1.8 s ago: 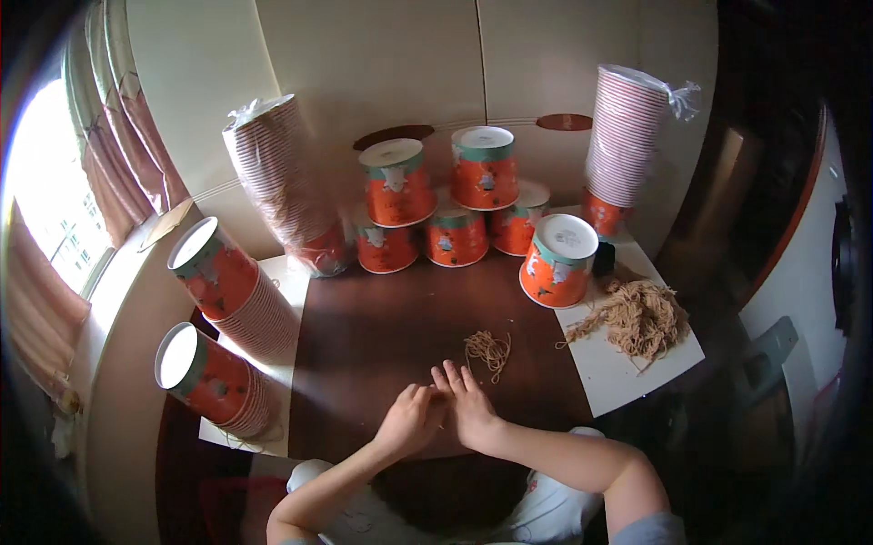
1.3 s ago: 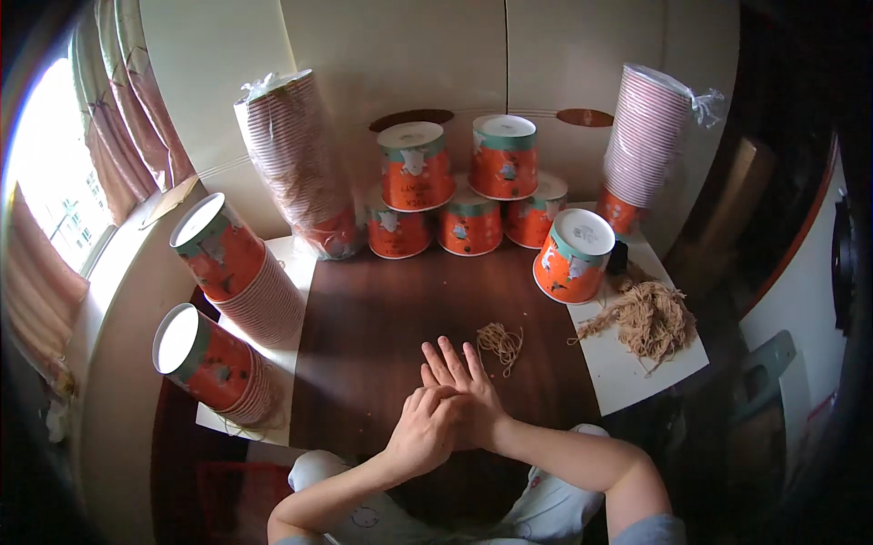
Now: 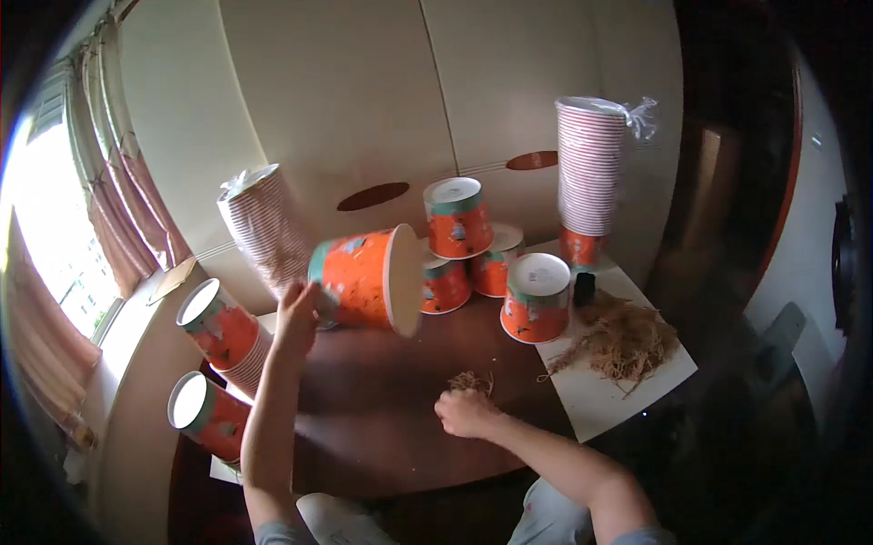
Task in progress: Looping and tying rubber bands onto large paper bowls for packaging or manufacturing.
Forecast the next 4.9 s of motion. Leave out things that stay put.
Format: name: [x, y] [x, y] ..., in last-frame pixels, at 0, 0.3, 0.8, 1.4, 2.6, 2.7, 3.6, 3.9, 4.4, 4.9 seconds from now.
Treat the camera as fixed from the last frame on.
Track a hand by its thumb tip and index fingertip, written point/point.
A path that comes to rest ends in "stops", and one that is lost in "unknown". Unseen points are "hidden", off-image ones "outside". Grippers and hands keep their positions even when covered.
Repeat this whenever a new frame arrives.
large orange paper bowl with green band: [366, 281] [384, 374] [403, 410] [377, 449] [424, 513] [421, 512] [357, 390] [372, 404] [406, 403] [422, 417]
single strand of tan twine: hidden hidden hidden hidden hidden hidden hidden hidden [477, 353] [444, 383]
left hand: [313, 283]/[313, 289] [331, 381]/[350, 369] [332, 392]/[348, 383] [349, 408]/[341, 401] [411, 469]/[404, 463] [413, 470]/[405, 465] [312, 398]/[306, 391] [330, 412]/[324, 392] [366, 423]/[365, 419] [365, 422]/[375, 411]
right hand: [446, 416]/[445, 411] [453, 370]/[435, 365] [459, 413]/[453, 367] [417, 463]/[418, 429] [419, 470]/[414, 463] [421, 471]/[416, 464] [461, 398]/[450, 398] [471, 411]/[465, 412] [476, 341]/[476, 339] [401, 402]/[399, 397]

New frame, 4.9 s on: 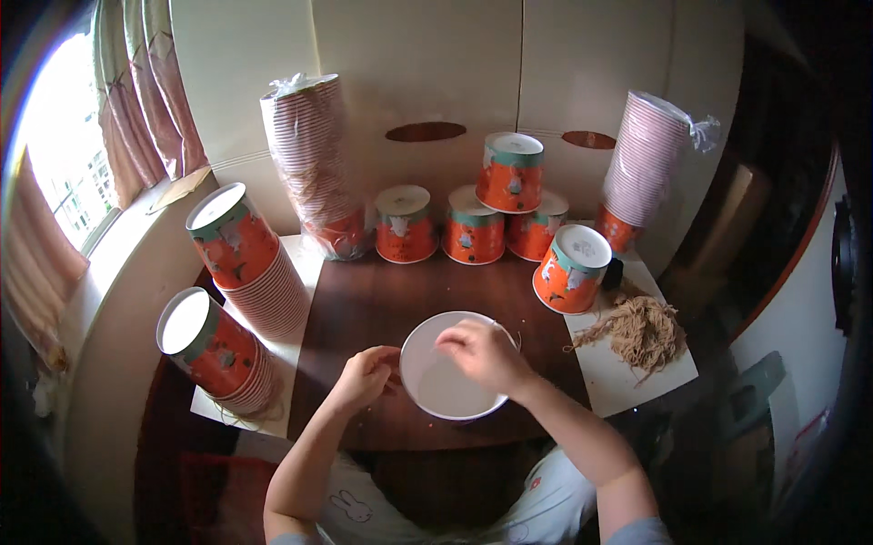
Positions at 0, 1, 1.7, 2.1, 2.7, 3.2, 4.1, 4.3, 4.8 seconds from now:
single strand of tan twine: [494, 331] [473, 341] [475, 332] [414, 364] stops
left hand: [389, 365]/[400, 354] [398, 392]/[397, 382] [332, 351]/[336, 358] [399, 360]/[405, 354] [408, 368]/[410, 368] [397, 367]/[397, 364] [403, 388]/[402, 379] [396, 382]/[396, 373] [402, 373]/[404, 361]
right hand: [444, 346]/[442, 340] [411, 381]/[410, 380] [422, 372]/[423, 370] [432, 356]/[428, 351] [421, 370]/[417, 361] [406, 410]/[415, 403] [413, 367]/[417, 353] stops

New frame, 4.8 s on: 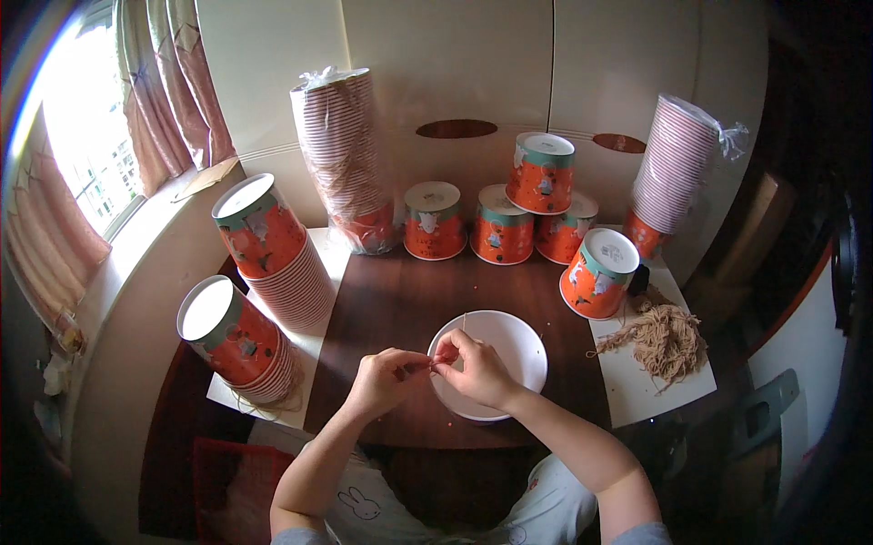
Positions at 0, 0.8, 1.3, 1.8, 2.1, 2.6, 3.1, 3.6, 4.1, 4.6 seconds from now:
large orange paper bowl with green band: [488, 365] [488, 365] [488, 365] [488, 365] [488, 365] [478, 369] [475, 367] [470, 369] stops
left hand: [423, 371]/[426, 359] [425, 369]/[428, 372] [418, 364]/[425, 366] [420, 365]/[421, 368] [414, 361]/[416, 363] [424, 369]/[424, 365] [420, 367]/[424, 366] [431, 384]/[425, 365] [428, 373]/[426, 365] [416, 396]/[418, 388]
right hand: [435, 363]/[442, 352] [438, 366]/[443, 362] [430, 372]/[433, 367] [436, 361]/[439, 360] [438, 364]/[439, 362] [435, 360]/[438, 360] [441, 362]/[441, 360] [435, 360]/[438, 358] [436, 364]/[438, 352] [463, 335]/[474, 330]

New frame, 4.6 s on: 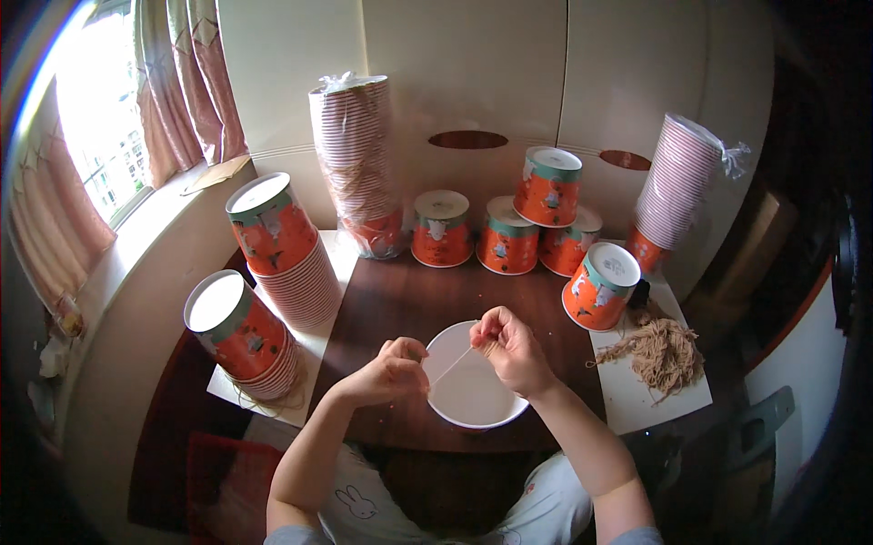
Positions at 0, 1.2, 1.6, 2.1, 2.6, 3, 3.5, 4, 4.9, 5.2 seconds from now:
single strand of tan twine: [456, 362] [560, 355] [515, 347] [473, 362] [451, 382] [462, 387] [460, 387] [437, 357] [436, 357] [430, 361]
left hand: [422, 396]/[424, 389] [485, 456]/[502, 411] [434, 357]/[441, 341] [449, 374]/[452, 379] [424, 360]/[430, 354] [421, 354]/[428, 350] [423, 360]/[431, 353] [394, 357]/[401, 362] [426, 366]/[432, 359] [423, 357]/[427, 361]
right hand: [472, 338]/[483, 333] [615, 282]/[614, 275] [540, 310]/[535, 298] [488, 328]/[479, 314] [436, 362]/[432, 353] [448, 359]/[451, 358] [444, 360]/[445, 357] [467, 347]/[469, 342] [445, 360]/[447, 356] [439, 369]/[451, 363]

